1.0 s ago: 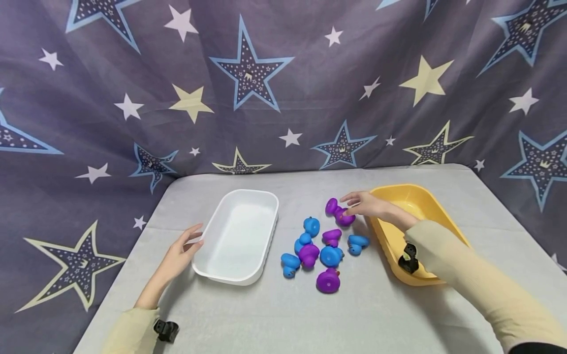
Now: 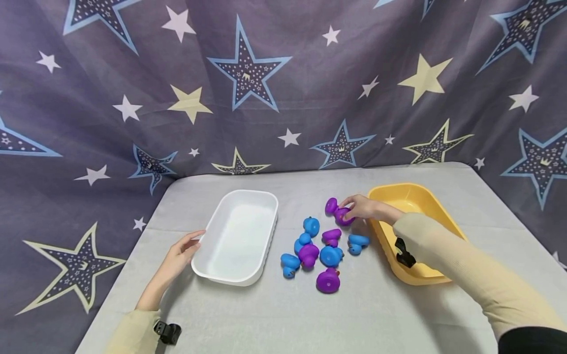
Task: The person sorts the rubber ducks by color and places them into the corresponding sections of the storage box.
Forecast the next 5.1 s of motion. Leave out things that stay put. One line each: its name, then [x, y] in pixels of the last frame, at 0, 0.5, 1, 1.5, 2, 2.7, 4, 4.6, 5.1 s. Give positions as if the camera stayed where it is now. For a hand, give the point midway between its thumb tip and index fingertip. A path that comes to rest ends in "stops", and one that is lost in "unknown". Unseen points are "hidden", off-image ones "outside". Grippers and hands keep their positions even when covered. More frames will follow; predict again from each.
purple rubber duck: [345, 216] [341, 215] [334, 210] [318, 205] [298, 205] [275, 202] [261, 207] [258, 237] [258, 237]
right hand: [336, 213] [333, 212] [326, 206] [311, 202] [291, 201] [269, 199] [257, 199] [272, 196] [291, 192]

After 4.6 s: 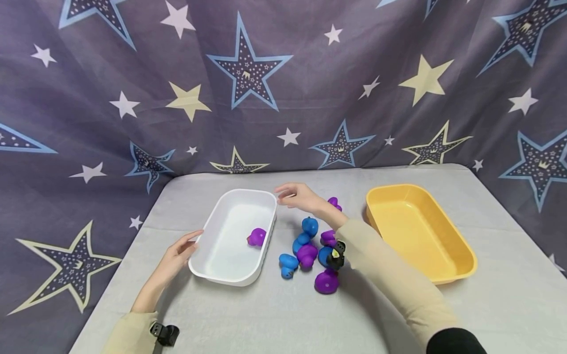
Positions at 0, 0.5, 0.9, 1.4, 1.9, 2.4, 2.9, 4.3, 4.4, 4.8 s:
purple rubber duck: [334, 205] [334, 205] [334, 205] [334, 205] [334, 205] [333, 206] [333, 206] [325, 197] [323, 197] [313, 196]
right hand: [271, 196] [291, 192] [304, 191] [316, 192] [319, 194] [320, 198] [322, 201] [318, 193] [316, 192] [307, 191]

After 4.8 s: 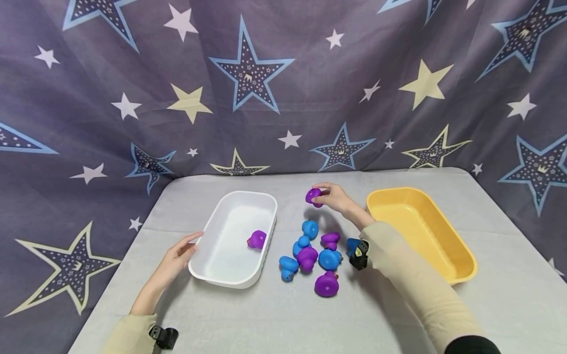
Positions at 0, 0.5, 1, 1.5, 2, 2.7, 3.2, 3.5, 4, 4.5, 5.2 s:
purple rubber duck: [315, 198] [305, 196] [293, 198] [281, 201] [271, 205] [265, 207] [264, 218] stops
right hand: [308, 193] [298, 193] [286, 195] [273, 198] [264, 202] [257, 204] [260, 204] [268, 206] [281, 209] [296, 217] [313, 228]

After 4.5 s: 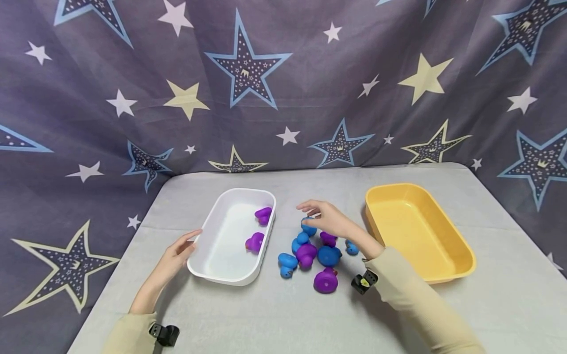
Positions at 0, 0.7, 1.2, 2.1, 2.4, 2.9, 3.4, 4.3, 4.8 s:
purple rubber duck: [329, 238] [329, 238] [329, 238] [329, 235] [329, 236] [328, 235] [328, 232] [316, 225] [302, 225]
right hand: [294, 215] [311, 225] [318, 229] [318, 232] [317, 232] [316, 235] [316, 229] [303, 225] [289, 224]

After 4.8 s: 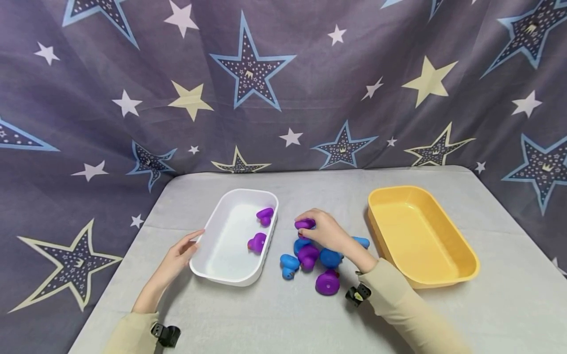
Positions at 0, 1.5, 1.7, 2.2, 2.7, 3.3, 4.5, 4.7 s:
purple rubber duck: [305, 226] [260, 241] [257, 243] [251, 250] [248, 265] stops
right hand: [292, 225] [249, 240] [245, 243] [237, 249] [240, 248] [264, 240] [301, 256] [305, 260]

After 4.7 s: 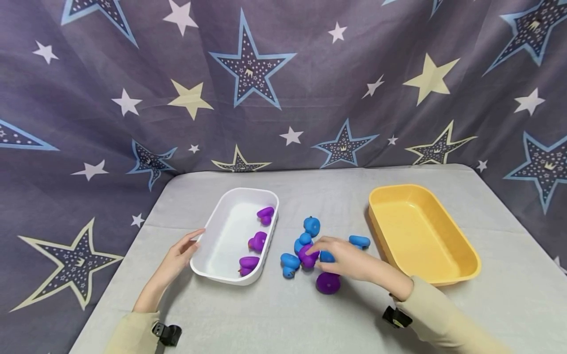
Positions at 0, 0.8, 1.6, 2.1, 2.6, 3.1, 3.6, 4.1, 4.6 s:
purple rubber duck: [328, 282] [326, 283] [327, 284] [327, 284] [327, 284] [326, 284] [322, 278] [313, 270] [302, 262]
right hand: [305, 259] [314, 278] [318, 286] [319, 287] [318, 286] [316, 286] [311, 279] [302, 272] [291, 264]

